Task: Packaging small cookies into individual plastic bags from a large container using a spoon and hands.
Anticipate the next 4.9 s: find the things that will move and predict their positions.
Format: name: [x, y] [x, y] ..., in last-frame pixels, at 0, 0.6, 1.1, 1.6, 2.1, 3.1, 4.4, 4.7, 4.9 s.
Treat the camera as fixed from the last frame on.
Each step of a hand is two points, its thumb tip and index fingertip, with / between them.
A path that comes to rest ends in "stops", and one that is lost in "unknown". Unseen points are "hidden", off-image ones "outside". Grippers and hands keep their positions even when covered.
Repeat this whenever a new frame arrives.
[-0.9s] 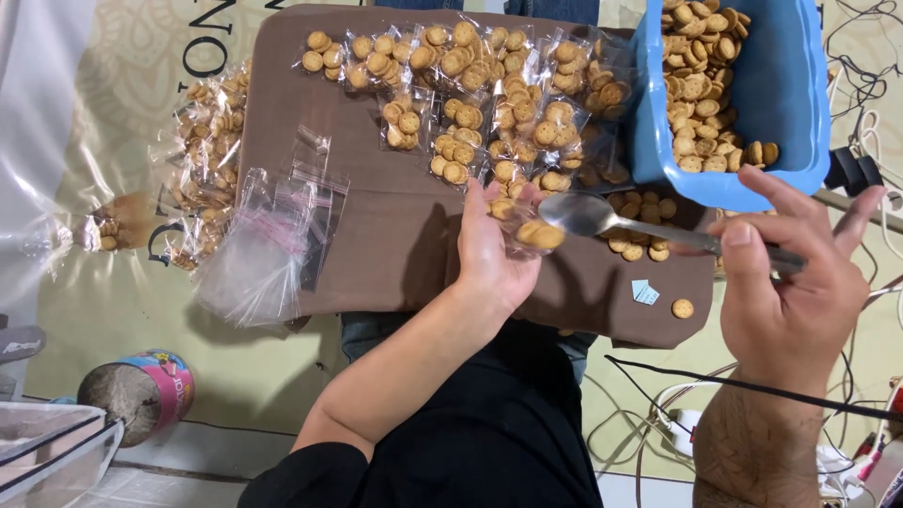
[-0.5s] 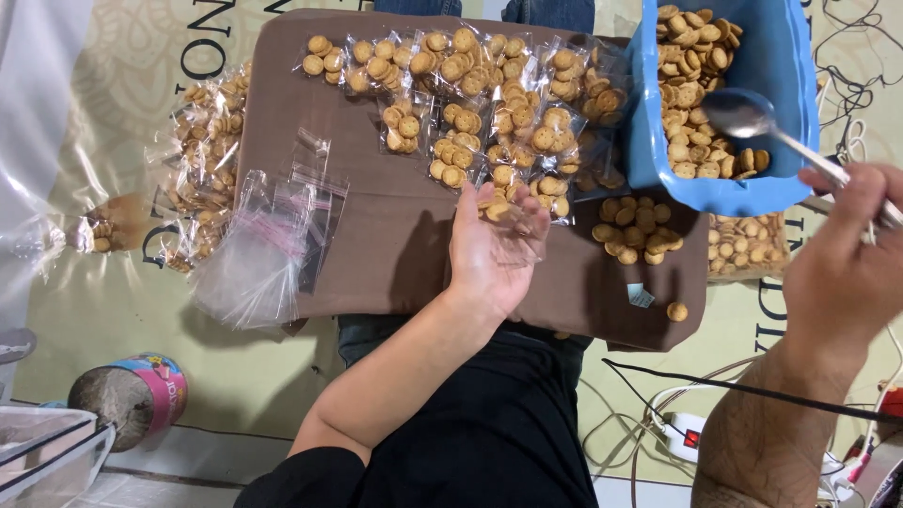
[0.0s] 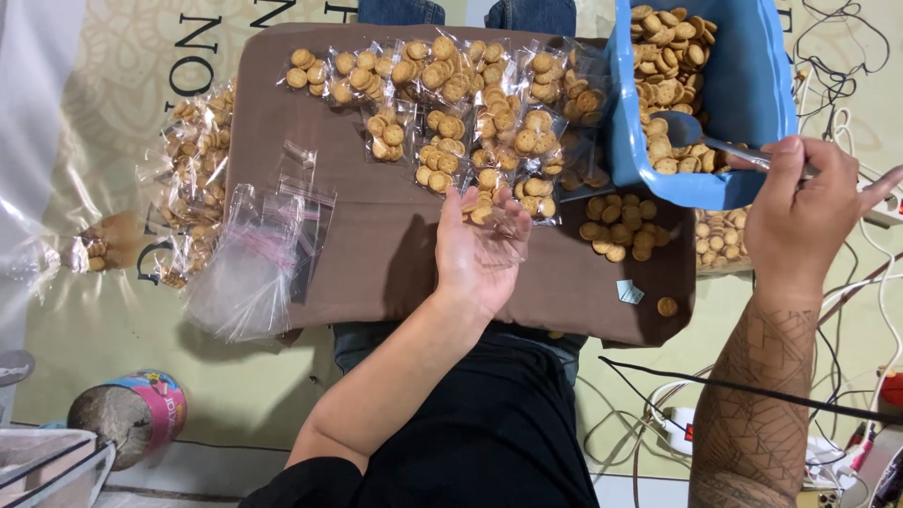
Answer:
metal spoon: [727, 147] [725, 142] [749, 144] [667, 216] [722, 145] [728, 141] [724, 134] [715, 142] [708, 136]
small clear plastic bag with a few cookies: [494, 229] [494, 228] [498, 221] [499, 233] [492, 236] [489, 235] [482, 246] stops
small round cookie: hidden [649, 126] [684, 120] hidden hidden hidden hidden hidden hidden
small round cookie: hidden hidden hidden hidden hidden [651, 120] [599, 320] stops
right hand: [795, 141]/[771, 156] [791, 128]/[770, 144] [842, 120]/[813, 162] [758, 208]/[738, 228] [781, 146]/[762, 160] [806, 125]/[777, 149] [782, 149]/[759, 156] [765, 147]/[750, 156] [801, 216]/[797, 199]

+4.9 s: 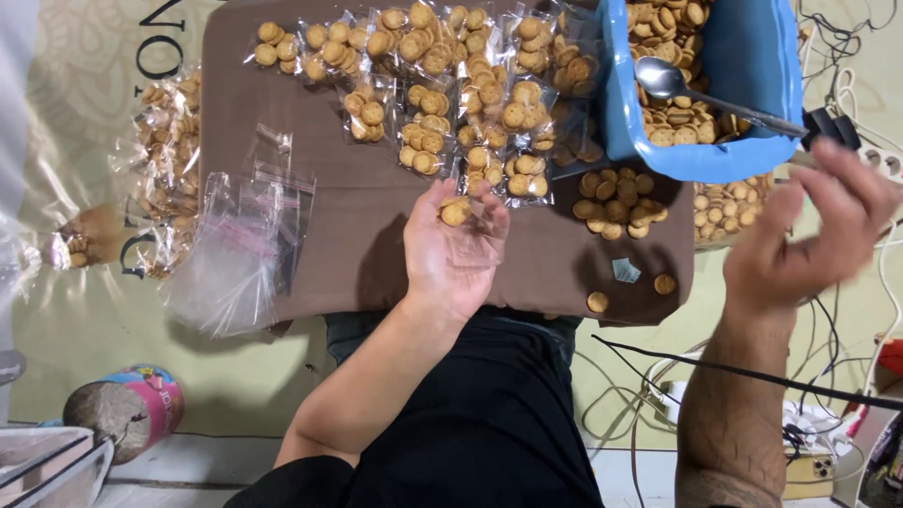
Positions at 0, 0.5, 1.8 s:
right hand: [807, 187]/[802, 169] [525, 376]/[545, 365] [730, 413]/[738, 404]

